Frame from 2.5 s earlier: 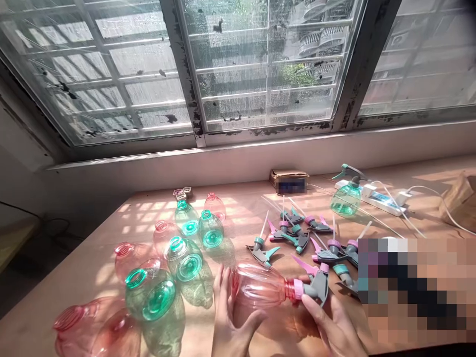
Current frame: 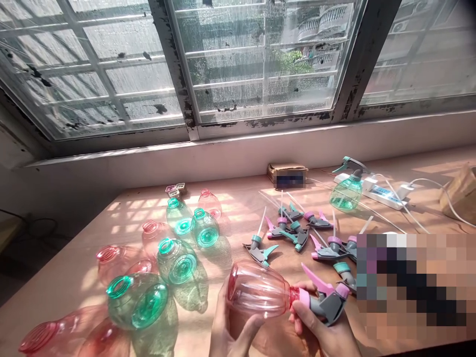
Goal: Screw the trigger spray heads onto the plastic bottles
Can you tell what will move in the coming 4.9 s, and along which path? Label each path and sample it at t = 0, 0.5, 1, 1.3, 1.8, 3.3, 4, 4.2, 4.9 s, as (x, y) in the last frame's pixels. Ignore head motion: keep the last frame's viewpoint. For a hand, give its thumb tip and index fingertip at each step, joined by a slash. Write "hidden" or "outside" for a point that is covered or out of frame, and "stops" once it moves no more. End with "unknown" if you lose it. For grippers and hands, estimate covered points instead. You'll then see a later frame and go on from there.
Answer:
pink and gray trigger spray head: (326, 301) (325, 301) (329, 302) (333, 299) (333, 301) (331, 301) (325, 306) (325, 307) (318, 315)
left hand: (252, 309)/(233, 272) (249, 306)/(231, 272) (251, 308)/(236, 273) (254, 306)/(238, 276) (253, 307)/(237, 274) (250, 300)/(240, 275) (242, 296)/(231, 273) (240, 295)/(230, 275) (234, 294)/(223, 276)
right hand: (293, 299)/(295, 285) (293, 300)/(294, 294) (296, 298)/(295, 298) (302, 293)/(299, 292) (296, 300)/(298, 292) (298, 299)/(298, 294) (288, 306)/(296, 326) (286, 308)/(297, 328) (286, 308)/(284, 293)

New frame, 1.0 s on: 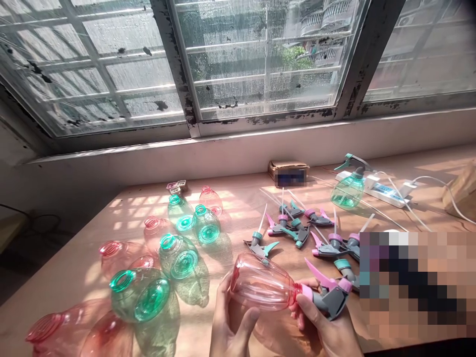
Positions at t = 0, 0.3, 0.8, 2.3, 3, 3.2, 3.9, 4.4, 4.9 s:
pink and gray trigger spray head: (329, 297) (333, 295) (333, 297) (331, 297) (324, 301) (325, 302) (318, 311) (324, 306) (328, 307)
left hand: (252, 303)/(237, 270) (255, 301)/(238, 272) (253, 303)/(237, 270) (250, 296)/(241, 271) (243, 291)/(231, 269) (241, 290)/(230, 271) (234, 290)/(224, 272) (238, 292)/(225, 270) (251, 303)/(230, 272)
right hand: (296, 294)/(296, 294) (302, 288)/(299, 288) (296, 295)/(298, 288) (298, 295)/(298, 290) (288, 302)/(296, 321) (287, 303)/(297, 323) (286, 304)/(284, 289) (289, 299)/(291, 285) (292, 302)/(295, 310)

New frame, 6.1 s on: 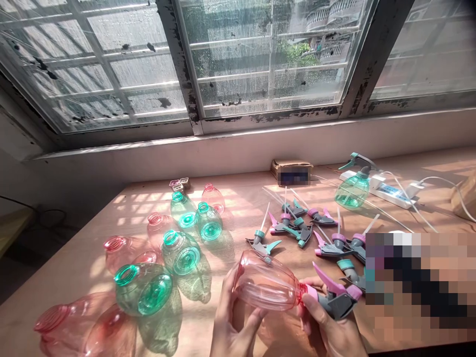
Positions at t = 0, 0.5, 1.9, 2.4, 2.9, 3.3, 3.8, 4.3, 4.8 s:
right hand: (303, 296)/(298, 288) (297, 294)/(298, 284) (303, 295)/(304, 279) (299, 297)/(299, 285) (296, 298)/(297, 293) (297, 296)/(299, 300) (297, 297)/(297, 298) stops

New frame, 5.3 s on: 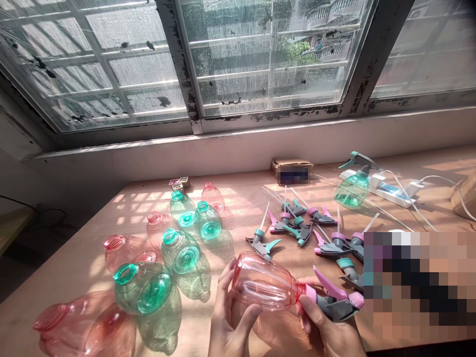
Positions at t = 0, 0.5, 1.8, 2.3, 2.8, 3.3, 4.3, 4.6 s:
left hand: (251, 299)/(237, 266) (248, 299)/(236, 267) (252, 308)/(232, 269) (257, 308)/(236, 269) (257, 301)/(240, 268) (257, 300)/(239, 266) (254, 299)/(238, 266) (258, 306)/(240, 267)
right hand: (297, 296)/(297, 285) (294, 298)/(298, 310) (292, 300)/(297, 313) (296, 297)/(302, 317) (303, 289)/(302, 291) (297, 293)/(297, 291) (294, 299)/(297, 306) (295, 298)/(297, 311)

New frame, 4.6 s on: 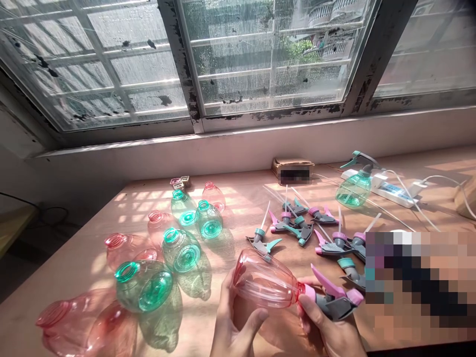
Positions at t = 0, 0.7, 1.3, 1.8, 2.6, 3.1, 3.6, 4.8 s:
left hand: (258, 304)/(240, 266) (249, 291)/(231, 263) (258, 300)/(239, 266) (261, 309)/(239, 267) (250, 309)/(235, 267) (256, 302)/(240, 267) stops
right hand: (296, 297)/(298, 310) (291, 297)/(289, 295) (295, 297)/(298, 320) (294, 296)/(298, 316) (297, 296)/(296, 318) (306, 292)/(298, 293) (304, 294)/(299, 294) (300, 296)/(301, 318)

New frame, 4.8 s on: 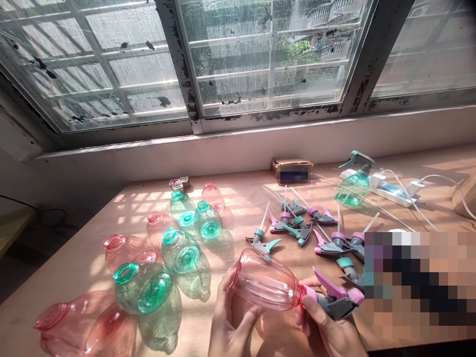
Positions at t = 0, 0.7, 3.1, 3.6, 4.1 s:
translucent pink plastic bottle: (267, 281) (267, 279) (248, 288) (250, 289) (250, 292)
pink and gray trigger spray head: (335, 299) (333, 301) (308, 328) (312, 326) (316, 323)
left hand: (253, 300)/(238, 269) (254, 300)/(236, 267) (238, 288)/(222, 265) (238, 296)/(226, 269) (239, 301)/(223, 271)
right hand: (300, 296)/(300, 319) (299, 295)/(296, 303) (276, 329)/(271, 303) unknown

